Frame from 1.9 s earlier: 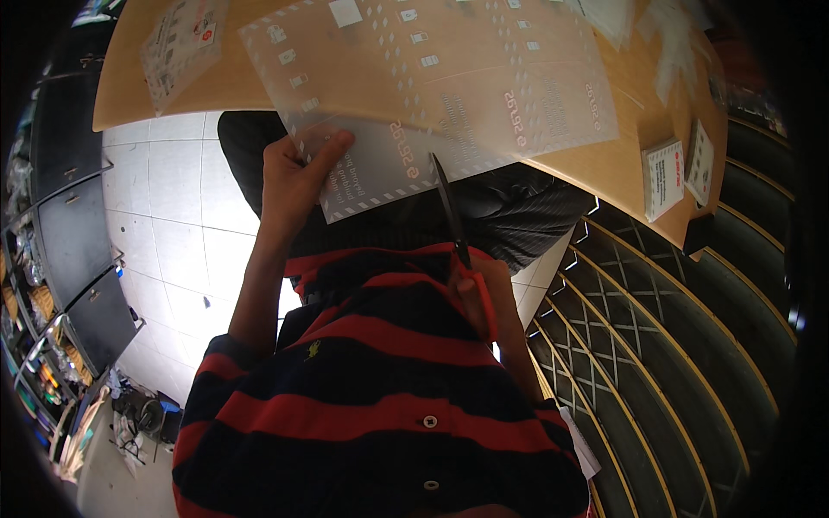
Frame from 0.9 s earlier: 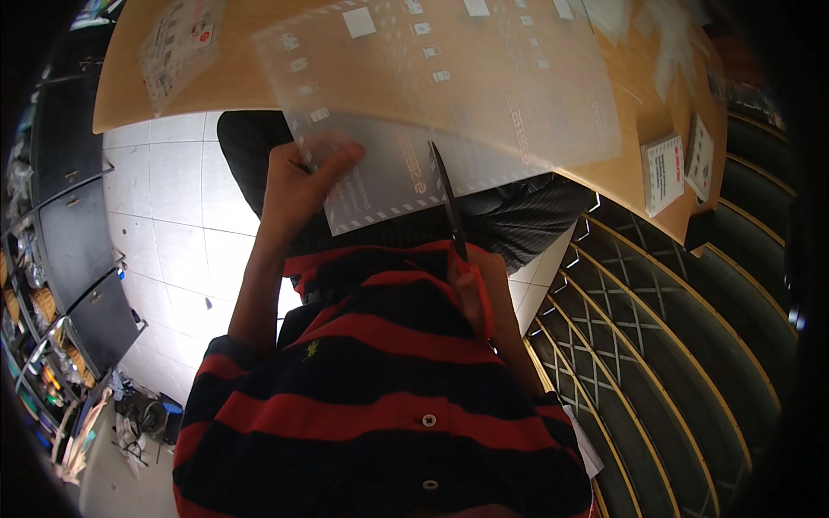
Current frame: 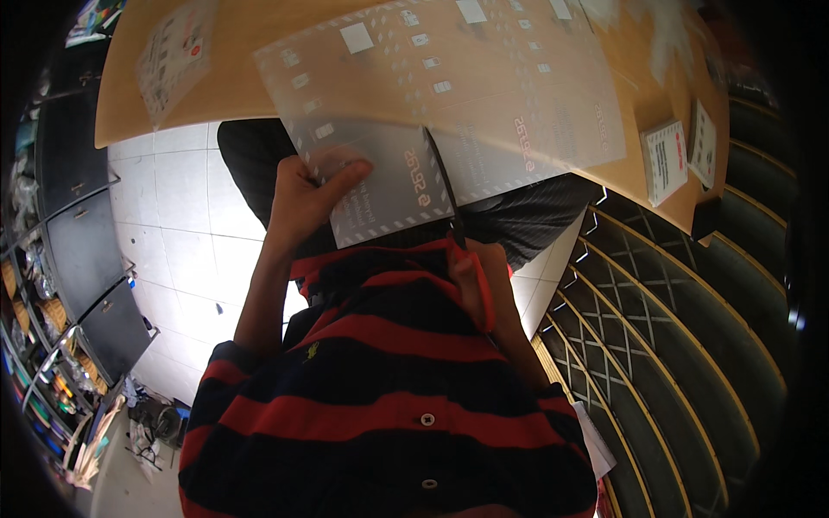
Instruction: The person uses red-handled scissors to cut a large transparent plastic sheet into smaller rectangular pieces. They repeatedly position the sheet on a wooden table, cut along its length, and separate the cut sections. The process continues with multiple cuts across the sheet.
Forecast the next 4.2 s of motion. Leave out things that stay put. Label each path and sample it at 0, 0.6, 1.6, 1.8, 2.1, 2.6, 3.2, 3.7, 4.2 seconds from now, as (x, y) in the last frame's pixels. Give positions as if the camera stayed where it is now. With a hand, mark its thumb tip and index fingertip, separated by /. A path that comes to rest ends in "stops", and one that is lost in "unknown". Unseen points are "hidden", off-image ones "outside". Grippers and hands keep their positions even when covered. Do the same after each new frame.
red-handled scissors: (459, 233) (458, 228) (458, 220) (458, 220) (460, 215) (462, 210) (466, 205) (466, 197) (464, 187)
large transparent printed plastic sheet: (447, 110) (459, 125) (460, 131) (461, 132) (468, 140) (470, 146) (476, 152) (479, 155) (481, 157)
right hand: (442, 264)/(456, 269) (442, 254)/(447, 263) (444, 240)/(440, 241) (439, 242)/(442, 248) (445, 237)/(447, 248) (446, 232)/(445, 247) (453, 221)/(442, 238) (459, 213)/(446, 232) (455, 198)/(443, 223)

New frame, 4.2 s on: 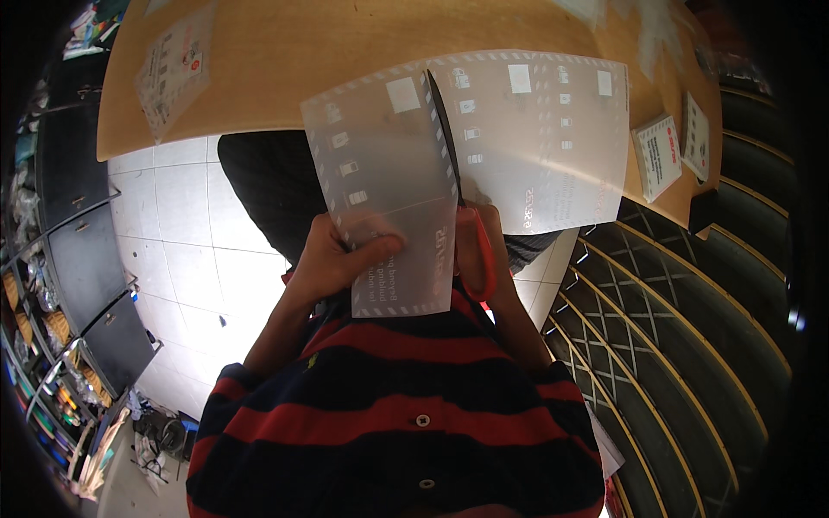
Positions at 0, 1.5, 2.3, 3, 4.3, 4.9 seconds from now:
red-handled scissors: (460, 192) (522, 45) (476, 226) (459, 210) (453, 206) (450, 196)
large transparent printed plastic sheet: (475, 162) (595, 111) (581, 104) stops
transparent printed plastic strip: hidden (379, 145) (397, 64) (443, 101) (441, 116) (444, 118)
left hand: (394, 246)/(394, 237) (379, 199)/(381, 198) (362, 52)/(365, 49) (435, 76)/(419, 68) (429, 81)/(413, 77) (433, 82)/(414, 81)
right hand: (451, 203)/(441, 228) (552, 25)/(516, 91) (458, 257)/(464, 249) (443, 246)/(456, 234) (441, 236)/(453, 233) (429, 224)/(449, 225)

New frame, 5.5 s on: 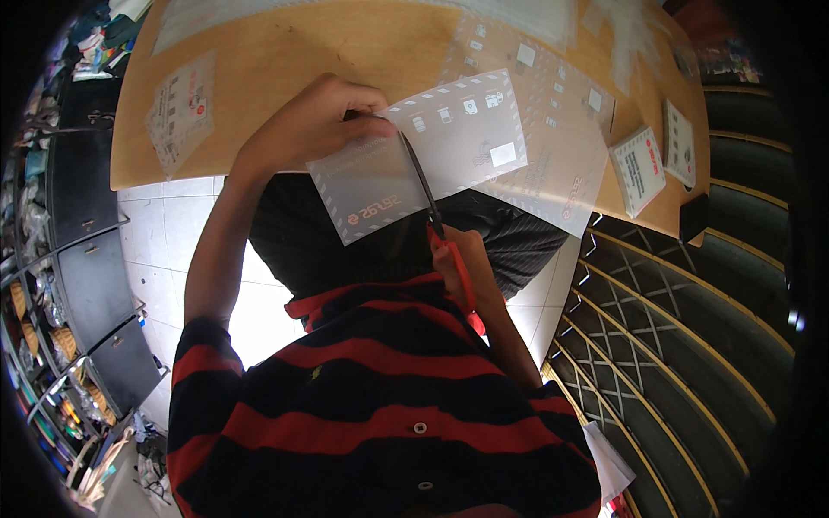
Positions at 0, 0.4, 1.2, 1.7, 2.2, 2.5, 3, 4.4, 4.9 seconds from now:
red-handled scissors: (437, 223) (436, 221) (435, 217) (431, 208) (435, 213) (495, 235) (523, 237) (498, 271) (477, 273)
large transparent printed plastic sheet: (541, 135) (541, 135) (541, 135) (541, 135) (541, 135) (541, 135) (541, 135) (505, 111) (470, 102)
transparent printed plastic strip: (417, 158) (416, 158) (420, 165) (420, 164) (354, 156) (405, 141) (409, 147) hidden hidden
small transparent plastic piece: hidden hidden hidden hidden (472, 142) (472, 142) (452, 150) hidden hidden
left hand: (389, 134)/(378, 130) (392, 133)/(381, 130) (382, 134)/(375, 132) (383, 133)/(379, 131) (356, 107)/(353, 110) (398, 100)/(393, 77) (410, 189)/(443, 163) (429, 181)/(452, 149) (412, 176)/(436, 158)
right hand: (421, 252)/(439, 254) (418, 247)/(435, 252) (419, 243)/(430, 246) (416, 230)/(427, 241) (416, 238)/(431, 243) (479, 254)/(469, 267) (508, 253)/(486, 265) (510, 303)/(480, 306) (470, 298)/(468, 301)

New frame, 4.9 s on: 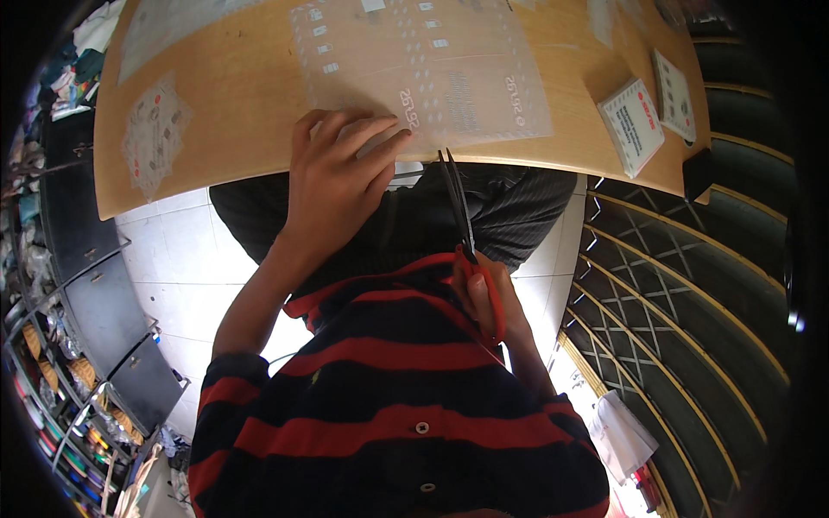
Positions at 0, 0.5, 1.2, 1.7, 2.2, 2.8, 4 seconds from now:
red-handled scissors: (469, 253) (467, 236) (469, 238) (467, 241) (466, 233) (469, 224) (464, 208)
large transparent printed plastic sheet: (421, 71) (420, 78) (416, 82) (417, 95) (420, 107) (431, 120) (421, 127)
left hand: (383, 160)/(405, 138) (385, 168)/(408, 145) (383, 176)/(410, 157) (385, 190)/(412, 174) (390, 206)/(420, 193) (398, 214)/(423, 207) (402, 230)/(418, 217)
right hand: (464, 280)/(464, 283) (472, 250)/(462, 280) (460, 257)/(465, 283) (456, 257)/(461, 282) (457, 249)/(460, 280) (469, 238)/(464, 279) (475, 214)/(462, 268)

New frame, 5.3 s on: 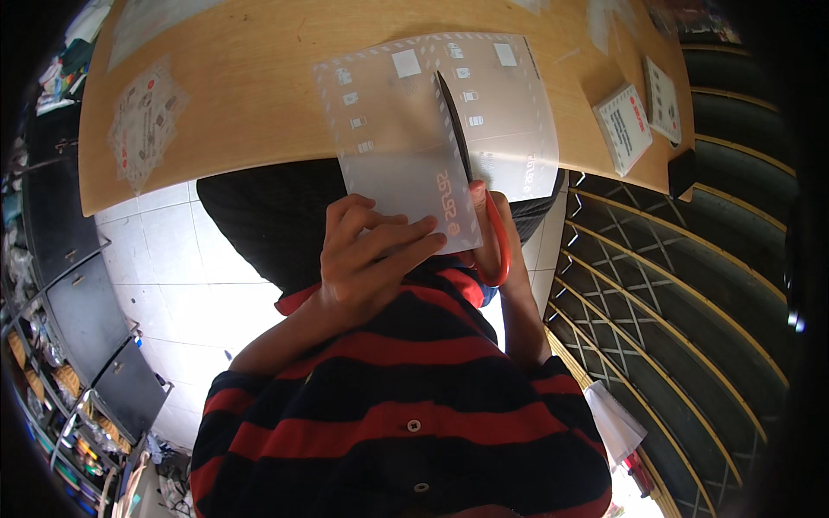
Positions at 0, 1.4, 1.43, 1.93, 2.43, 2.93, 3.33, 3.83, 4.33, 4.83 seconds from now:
red-handled scissors: (471, 179) (474, 153) (474, 152) (474, 152) (479, 137) (540, 46) (463, 188) (425, 226) (414, 212) (410, 210)
large transparent printed plastic sheet: (447, 133) (455, 144) (456, 143) (453, 141) (517, 102) (529, 67) (536, 73) stops
transparent printed plastic strip: hidden hidden hidden hidden (316, 119) (308, 100) (279, 105) (343, 81) (369, 102) (371, 103)
left hand: (419, 254)/(434, 240) (418, 270)/(437, 254) (418, 269)/(437, 254) (413, 269)/(430, 257) (333, 206)/(339, 197) (303, 192)/(315, 180) (237, 183)/(257, 176) (252, 139)/(271, 133) (274, 149)/(288, 151) (275, 152)/(291, 155)
right hand: (473, 180)/(461, 234) (490, 144)/(461, 205) (490, 144)/(459, 202) (491, 136)/(462, 188) (507, 113)/(492, 185) (538, 23)/(530, 84) (485, 215)/(470, 242) (434, 253)/(427, 258) (408, 237)/(412, 246) (407, 236)/(405, 251)

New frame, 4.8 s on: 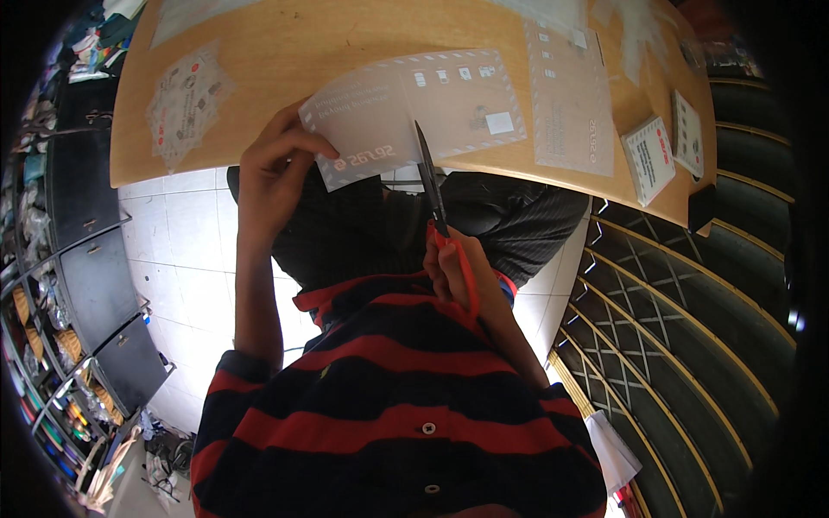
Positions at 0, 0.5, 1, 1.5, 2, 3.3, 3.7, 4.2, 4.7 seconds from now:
red-handled scissors: (439, 220) (438, 220) (438, 220) (436, 222) (438, 225) (442, 210) (442, 205) (431, 188) (530, 213)
transparent printed plastic strip: (413, 113) (412, 112) (410, 110) (411, 114) (414, 130) (422, 137) (424, 140) (414, 141) (456, 123)
left hand: (315, 149)/(332, 154) (316, 148)/(331, 153) (315, 147)/(330, 152) (314, 146)/(262, 101) (363, 168)/(303, 107) (375, 180)/(316, 104) (373, 186)/(320, 108) (359, 188)/(308, 117) (436, 163)/(435, 138)
right hand: (435, 245)/(430, 260) (433, 240)/(433, 262) (436, 239)/(440, 269) (431, 245)/(433, 269) (426, 254)/(432, 264) (431, 232)/(439, 256) (447, 213)/(443, 255) (432, 195)/(433, 244) (539, 226)/(498, 258)

